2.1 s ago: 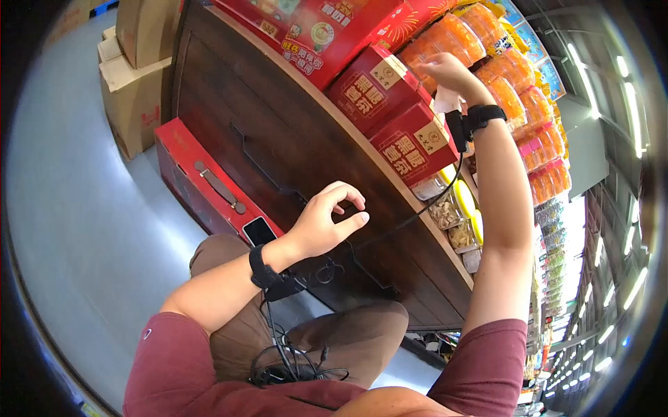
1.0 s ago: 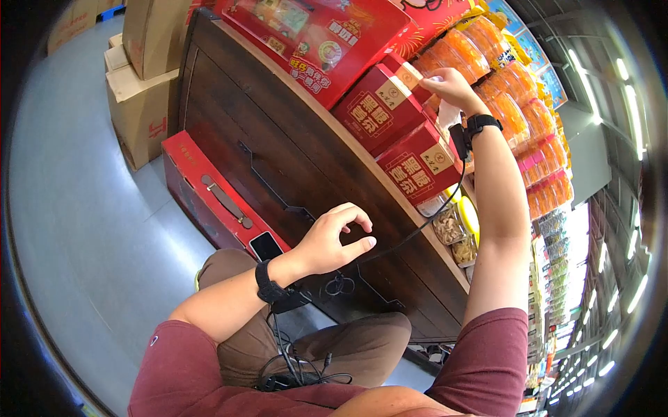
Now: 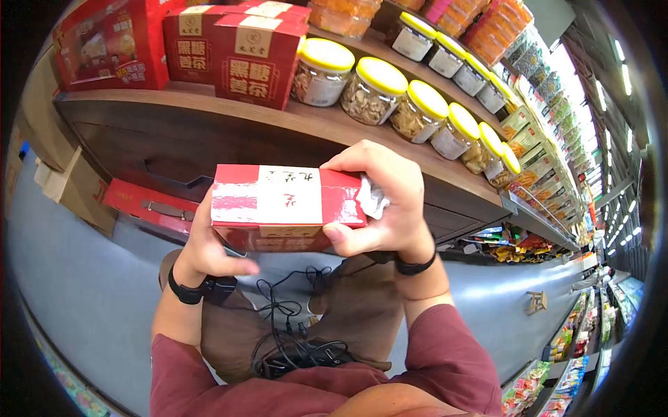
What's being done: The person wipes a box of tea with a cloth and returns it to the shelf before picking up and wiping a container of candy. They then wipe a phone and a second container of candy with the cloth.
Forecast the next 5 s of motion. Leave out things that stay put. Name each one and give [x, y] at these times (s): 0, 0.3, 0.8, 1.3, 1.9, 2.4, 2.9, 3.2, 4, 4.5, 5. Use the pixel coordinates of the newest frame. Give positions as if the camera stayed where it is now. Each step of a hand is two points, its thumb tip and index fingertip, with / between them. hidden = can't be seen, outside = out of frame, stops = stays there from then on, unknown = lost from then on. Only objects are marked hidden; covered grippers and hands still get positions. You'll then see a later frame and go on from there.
red ginger tea box: [287, 206] [297, 197] [304, 212] [302, 221] [305, 225] [298, 229] [303, 222] [299, 228] [322, 244] [317, 242] [302, 221]
white cloth: [372, 198] [382, 196] [322, 208] [334, 187] [340, 192] [341, 203] [342, 214] [342, 220] [429, 233] [409, 221] [412, 247]
left hand: [254, 278]/[241, 177] [283, 232]/[263, 181] [303, 224]/[297, 189] [301, 229]/[298, 196] [293, 230]/[293, 203] [296, 234]/[301, 204] [290, 227]/[290, 199] [295, 232]/[298, 201] [308, 247]/[313, 222] [310, 245]/[309, 222] [291, 232]/[287, 193]
right hand: [322, 225]/[332, 171] [382, 190]/[376, 152] [311, 209]/[302, 179] [328, 195]/[325, 167] [345, 191]/[329, 163] [313, 225]/[293, 189] [339, 184]/[327, 168] [315, 213]/[310, 192] [459, 247]/[448, 225] [441, 235]/[421, 216] [456, 257]/[426, 234]

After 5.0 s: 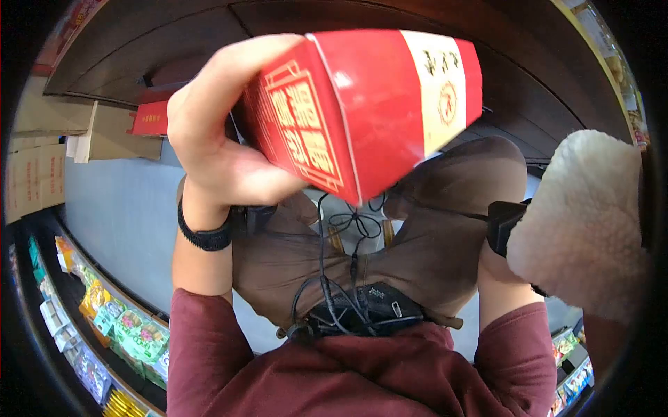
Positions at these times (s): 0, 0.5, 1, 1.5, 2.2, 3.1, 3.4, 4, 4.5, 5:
red ginger tea box: [355, 109] [304, 105] [313, 125] [309, 138] [361, 215] [99, 354] outside [251, 23] [247, 185] [191, 267]
white cloth: [579, 219] [243, 128] [420, 95] [299, 341] [592, 38] [429, 138] [426, 135] [450, 107] [452, 52] [350, 116]
left hand: [329, 136]/[296, 43] [338, 136]/[322, 52] [313, 155]/[276, 83] [314, 174]/[295, 115] [291, 318]/[70, 89] [245, 364]/[46, 205] [165, 306]/[64, 95] [271, 264]/[57, 110] [336, 239]/[117, 78] [319, 308]/[63, 202]
right hand: [626, 280]/[623, 220] [146, 295]/[224, 4] outside/[325, 8] [250, 383]/[204, 156] [534, 94]/[421, 30] [458, 95]/[442, 54] [470, 87]/[462, 40] [485, 74]/[458, 38] [468, 26]/outside [284, 188]/[266, 43]

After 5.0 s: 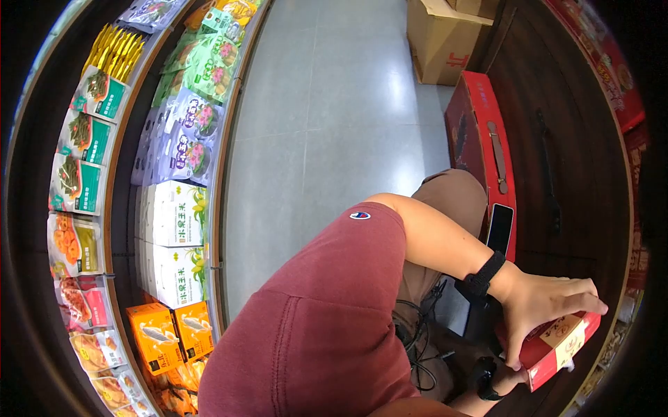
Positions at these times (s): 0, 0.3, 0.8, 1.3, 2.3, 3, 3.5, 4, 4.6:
red ginger tea box: [555, 344] [544, 353] [541, 354] [584, 277] hidden hidden hidden hidden hidden
white cloth: [569, 365] [563, 358] [553, 348] [544, 339] hidden hidden hidden hidden hidden
left hand: [499, 371]/[598, 313] [490, 374]/[586, 332] [483, 377]/[575, 347] [551, 326]/[618, 226] [572, 322]/[603, 289] [572, 301]/[586, 284] stops
right hand: [559, 355]/[583, 325] [555, 352]/[573, 326] [554, 340]/[562, 315] [581, 329]/[579, 308] unknown

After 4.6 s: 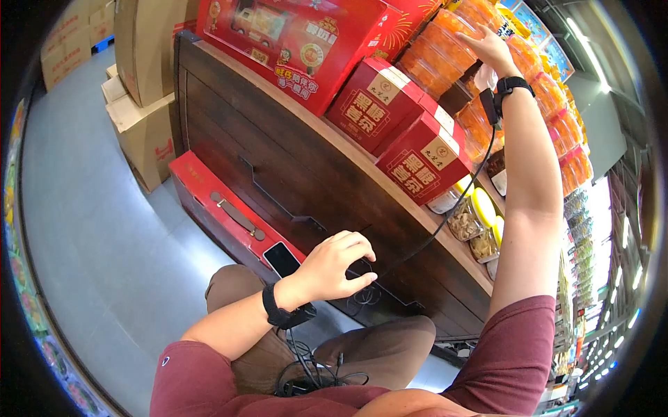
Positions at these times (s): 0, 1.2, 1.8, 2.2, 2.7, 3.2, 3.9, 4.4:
white cloth: [485, 77] hidden hidden [493, 66] [469, 65] [470, 65] [470, 70] [485, 68]
clear octagonal container of orange candy: [455, 34] [455, 34] [455, 34] [455, 34] [455, 34] [455, 34] [455, 34] [483, 27]
left hand: [372, 276]/[370, 260] [371, 305]/[378, 278] [394, 285]/[392, 275] [384, 278]/[376, 270] [385, 279]/[378, 263] [394, 263]/[378, 255] [389, 263]/[378, 258] [391, 265]/[378, 251]
right hand: [456, 35]/[478, 24] [482, 190]/[487, 168] [529, 65]/[525, 60] [480, 32]/[486, 24] [450, 26]/[466, 49] [453, 26]/[473, 44] [454, 30]/[475, 36] [482, 21]/[510, 29]

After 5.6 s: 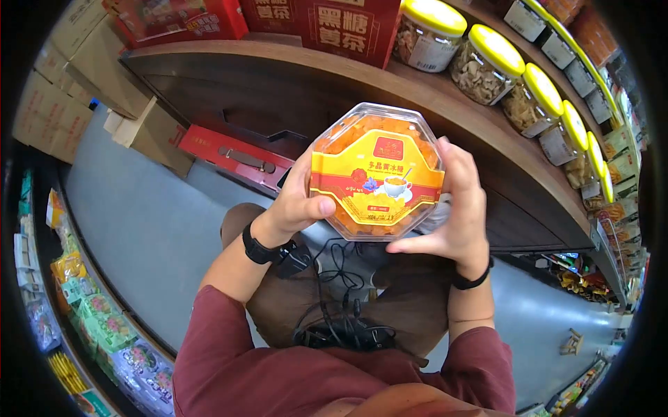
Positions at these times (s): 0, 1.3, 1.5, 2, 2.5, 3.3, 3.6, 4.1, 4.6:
white cloth: [435, 214] [408, 213] [452, 179] [447, 177] [444, 168] [437, 184] [412, 203] [412, 219] [438, 197]
clear octagonal container of orange candy: [377, 172] [359, 162] [361, 175] [371, 180] [385, 178] [391, 181] [390, 181] [395, 191] [392, 201]
left hand: [332, 206]/[355, 132] [358, 234]/[335, 144] [361, 231]/[337, 143] [369, 231]/[345, 141] [378, 243]/[363, 157] [381, 241]/[372, 166] [379, 240]/[370, 170] [373, 234]/[374, 179] [364, 239]/[370, 191]
right hand: [391, 244]/[444, 138] [396, 237]/[403, 219] [436, 201]/[451, 181] [432, 198]/[447, 178] [433, 182]/[448, 165] [420, 191]/[432, 170] [405, 211]/[405, 195] [400, 232]/[403, 211] [427, 201]/[427, 182]

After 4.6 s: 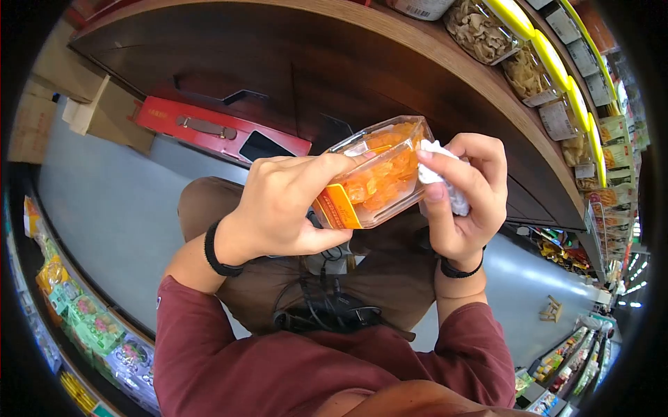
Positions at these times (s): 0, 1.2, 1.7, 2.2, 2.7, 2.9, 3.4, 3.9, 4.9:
white cloth: [440, 175] [422, 175] [448, 149] [460, 141] [415, 212] [443, 188] [448, 169] [413, 209] [439, 183]
clear octagonal container of orange candy: [376, 174] [371, 179] [379, 195] [382, 204] [368, 158] [371, 175] [356, 171] [327, 140] [346, 141]
left hand: [341, 222]/[349, 164] [340, 222]/[359, 167] [345, 234]/[358, 182] [344, 258]/[344, 187] [328, 254]/[305, 139] [327, 247]/[315, 119] [287, 154]/[321, 116] [245, 111]/[313, 106] [264, 116]/[327, 103]
right hand: [425, 179]/[427, 156] [408, 186]/[403, 161] [445, 160]/[435, 137] [469, 151]/[445, 125] [453, 148]/[429, 121] [462, 152]/[440, 129] [461, 182]/[446, 117] [377, 209]/[433, 173] [405, 186]/[454, 151]

